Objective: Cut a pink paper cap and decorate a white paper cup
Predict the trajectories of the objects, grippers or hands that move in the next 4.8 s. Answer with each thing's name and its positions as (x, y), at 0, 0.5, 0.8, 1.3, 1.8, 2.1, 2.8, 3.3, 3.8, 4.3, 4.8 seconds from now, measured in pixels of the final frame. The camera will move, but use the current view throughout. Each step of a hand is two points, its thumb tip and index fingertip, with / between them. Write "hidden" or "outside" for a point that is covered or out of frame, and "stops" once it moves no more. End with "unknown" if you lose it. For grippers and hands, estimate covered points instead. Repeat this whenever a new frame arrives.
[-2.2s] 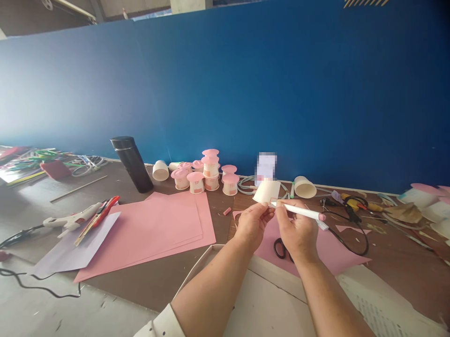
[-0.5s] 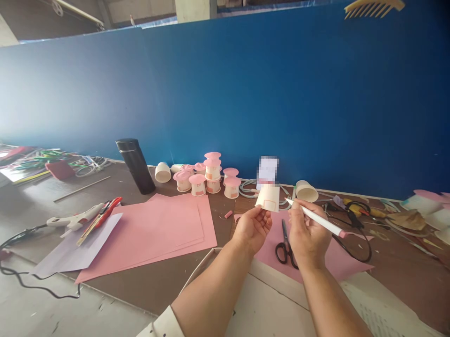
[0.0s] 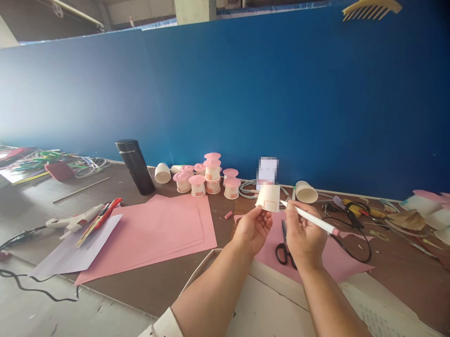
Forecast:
white paper cup: (269, 198) (272, 198) (272, 198) (265, 199) (229, 187) (249, 197) (245, 201) (239, 202) (239, 202) (242, 201) (261, 202)
white marker with pink end: (310, 217) (305, 217) (305, 217) (320, 208) (289, 210) (288, 211) (290, 209) (291, 208) (287, 209) (283, 210) (294, 219)
left hand: (262, 206)/(263, 207) (265, 207)/(268, 208) (266, 207)/(269, 207) (254, 202)/(256, 203) (226, 195)/(227, 195) (241, 204)/(243, 205) (235, 208)/(231, 203) (231, 214)/(226, 215) (233, 207)/(231, 195) (247, 202)/(239, 192) (260, 197)/(253, 190)
right hand: (289, 207)/(289, 203) (284, 209)/(284, 205) (285, 209)/(284, 206) (300, 202)/(298, 215) (276, 208)/(277, 220) (275, 209)/(274, 220) (276, 209)/(276, 218) (278, 207)/(276, 217) (274, 209)/(272, 216) (271, 208)/(268, 210) (277, 207)/(277, 206)

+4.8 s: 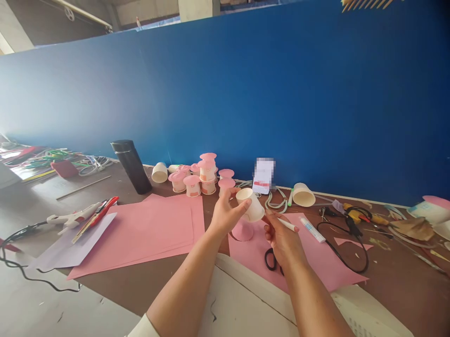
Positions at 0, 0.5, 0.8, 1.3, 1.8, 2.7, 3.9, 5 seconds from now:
white paper cup: (250, 205) (276, 199) (277, 198) (269, 200) (257, 197) (257, 201) stops
white marker with pink end: (285, 224) (306, 234) (304, 232) (299, 229) (305, 221) (275, 223) stops
left hand: (249, 200)/(243, 192) (252, 203)/(254, 214) (268, 212)/(275, 209) (268, 216)/(273, 213) (256, 207)/(255, 209) (259, 212)/(263, 211) stops
right hand: (267, 210)/(268, 209) (280, 214)/(286, 212) (277, 214)/(284, 209) (273, 212)/(280, 211) (290, 209)/(289, 200) (263, 215)/(265, 213) stops

